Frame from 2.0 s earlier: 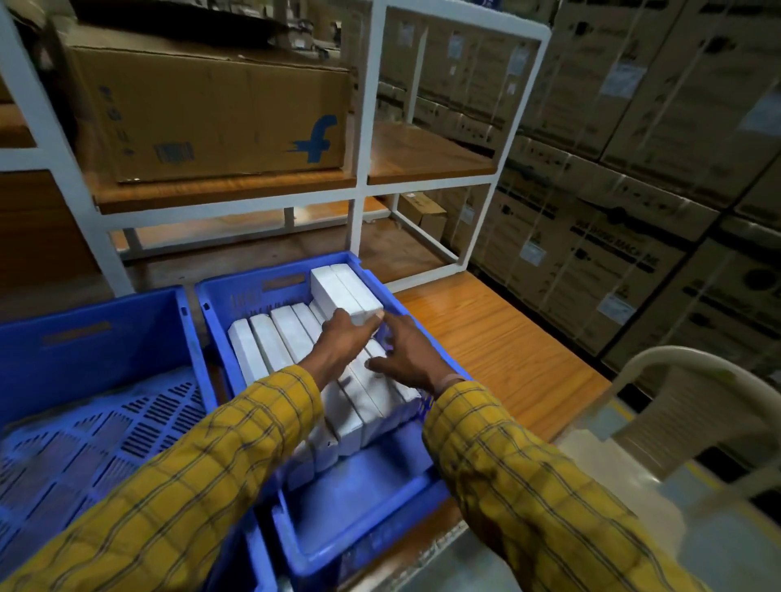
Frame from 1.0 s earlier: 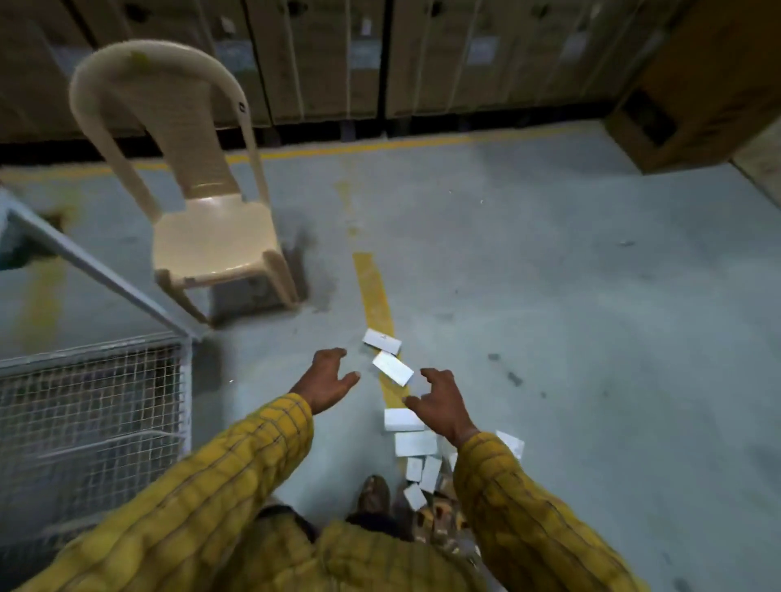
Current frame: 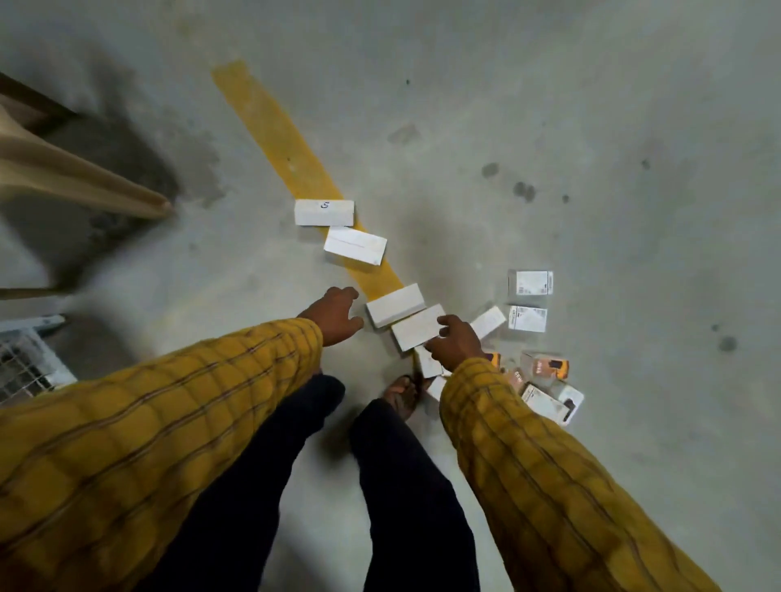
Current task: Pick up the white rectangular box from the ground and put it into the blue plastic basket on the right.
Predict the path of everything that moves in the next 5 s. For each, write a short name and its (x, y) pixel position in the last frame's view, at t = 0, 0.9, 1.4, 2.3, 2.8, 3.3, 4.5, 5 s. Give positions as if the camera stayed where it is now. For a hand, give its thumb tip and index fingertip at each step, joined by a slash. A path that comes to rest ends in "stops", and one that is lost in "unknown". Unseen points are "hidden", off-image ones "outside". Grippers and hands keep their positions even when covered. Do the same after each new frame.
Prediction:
white rectangular box: (395, 305) (407, 301) (390, 286) outside hidden hidden hidden hidden
white rectangular box: (417, 327) (413, 329) (422, 297) hidden hidden hidden hidden hidden
left hand: (364, 319)/(354, 292) (401, 326)/(389, 294) (394, 299)/(382, 277) outside unknown
right hand: (421, 350)/(436, 327) (405, 330)/(444, 300) (418, 294)/(442, 287) unknown

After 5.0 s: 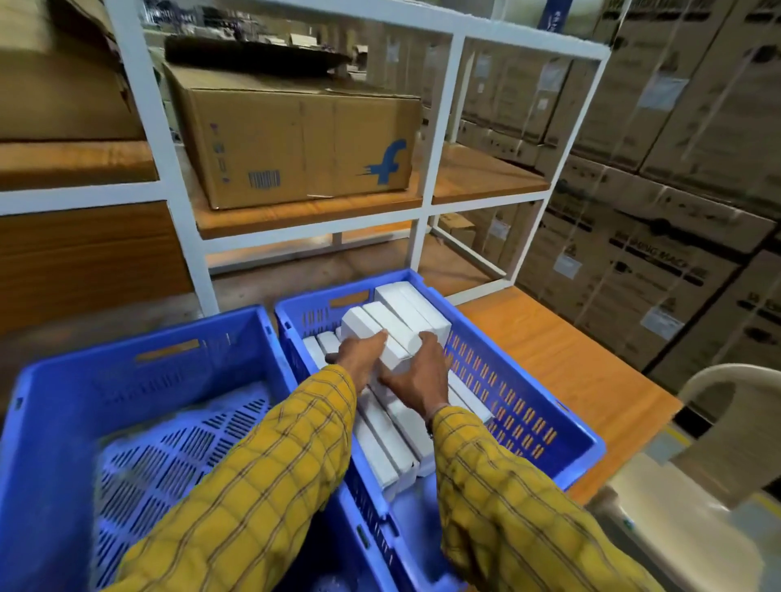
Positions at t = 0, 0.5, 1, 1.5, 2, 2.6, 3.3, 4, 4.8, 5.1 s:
left hand: (388, 328)/(374, 345) (370, 317)/(360, 328) (388, 321)/(365, 331) (423, 346)/(389, 343) (586, 438)/(562, 380) outside outside outside outside outside
right hand: (374, 364)/(414, 341) (363, 355)/(406, 336) (370, 361)/(403, 336) (379, 395)/(416, 334) (559, 473)/(574, 398) outside outside outside outside outside

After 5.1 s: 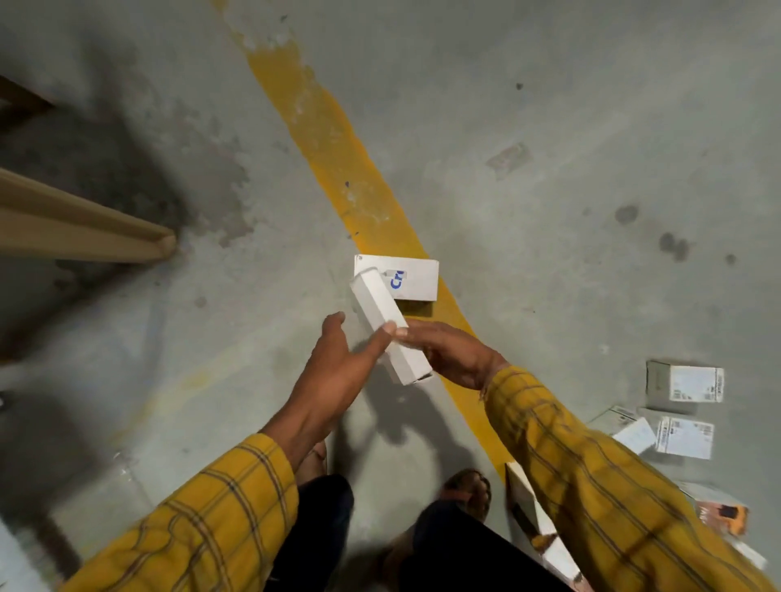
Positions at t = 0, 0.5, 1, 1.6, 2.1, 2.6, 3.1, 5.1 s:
white rectangular box: (390, 325) (326, 332) (302, 347) hidden hidden hidden hidden hidden
white rectangular box with blue logo: (400, 277) (384, 277) (423, 273) hidden hidden hidden hidden hidden
left hand: (392, 320)/(348, 306) (337, 293)/(294, 315) (318, 322)/(328, 334) unknown
right hand: (393, 335)/(380, 335) (391, 296)/(395, 248) (446, 264)/(400, 275) unknown

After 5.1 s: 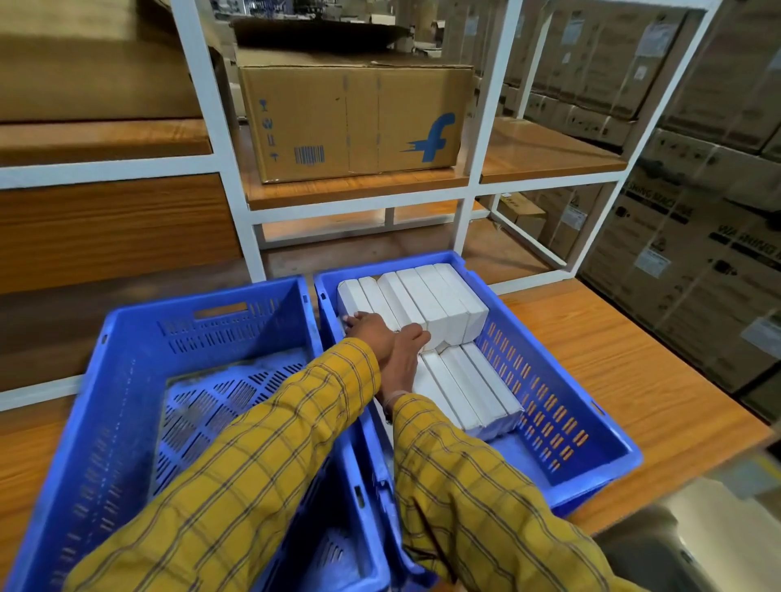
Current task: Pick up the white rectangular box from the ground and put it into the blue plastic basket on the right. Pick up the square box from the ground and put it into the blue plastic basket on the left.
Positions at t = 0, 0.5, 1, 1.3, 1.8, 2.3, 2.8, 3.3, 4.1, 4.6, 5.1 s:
left hand: (388, 332)/(361, 323) (380, 337)/(371, 320) (374, 336)/(368, 336) (371, 342)/(370, 332) (550, 480)/(560, 404) outside unknown

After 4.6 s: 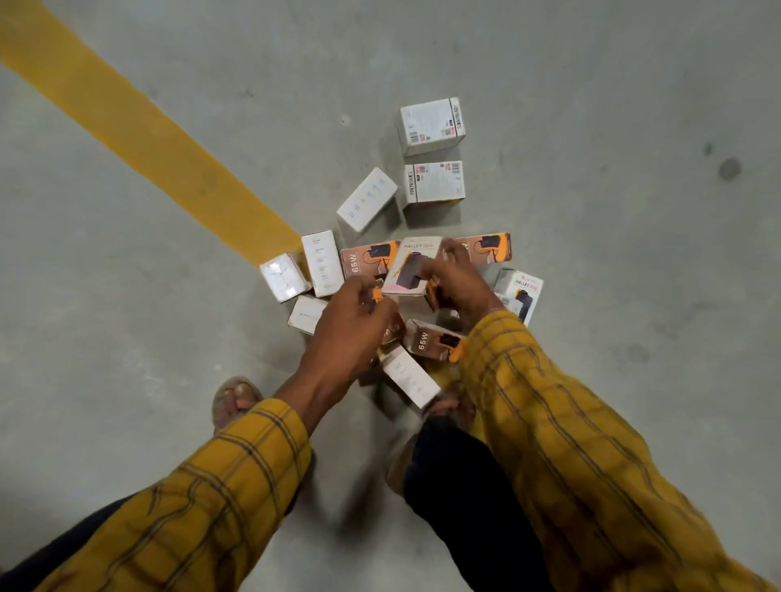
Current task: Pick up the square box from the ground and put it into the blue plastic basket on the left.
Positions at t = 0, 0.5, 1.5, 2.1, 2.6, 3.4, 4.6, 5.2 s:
square white and orange charger box: (412, 269) (330, 293) hidden hidden hidden hidden hidden hidden
left hand: (394, 294)/(389, 280) (334, 266)/(312, 264) unknown
right hand: (418, 273)/(437, 244) (387, 281)/(387, 235) unknown

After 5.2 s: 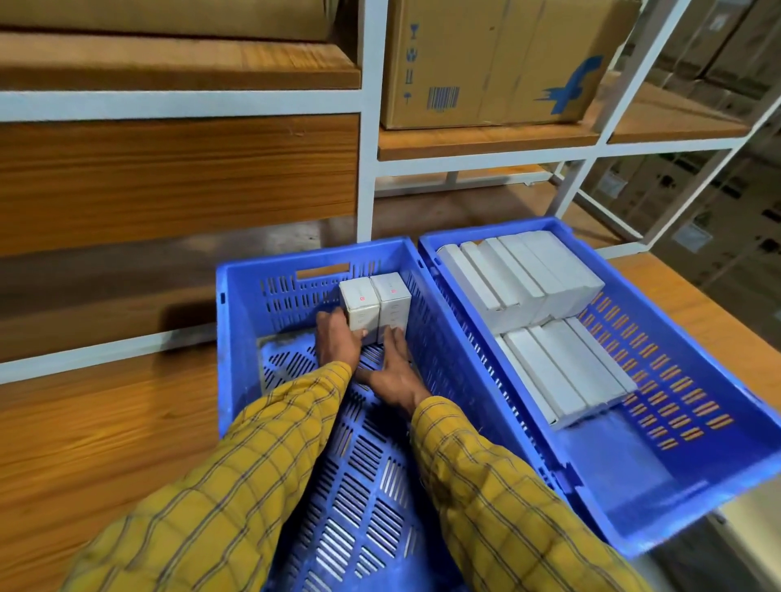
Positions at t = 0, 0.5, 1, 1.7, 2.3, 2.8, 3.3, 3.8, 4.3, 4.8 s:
square white and orange charger box: (360, 305) (359, 299) (359, 293) (356, 290) (356, 290) hidden hidden hidden hidden hidden
left hand: (362, 334)/(344, 324) (382, 309)/(364, 317) (359, 303)/(369, 313) (410, 317)/(373, 284) outside outside outside outside outside outside
right hand: (354, 373)/(391, 329) (353, 376)/(382, 327) (367, 378)/(370, 299) (365, 394)/(386, 298) outside unknown

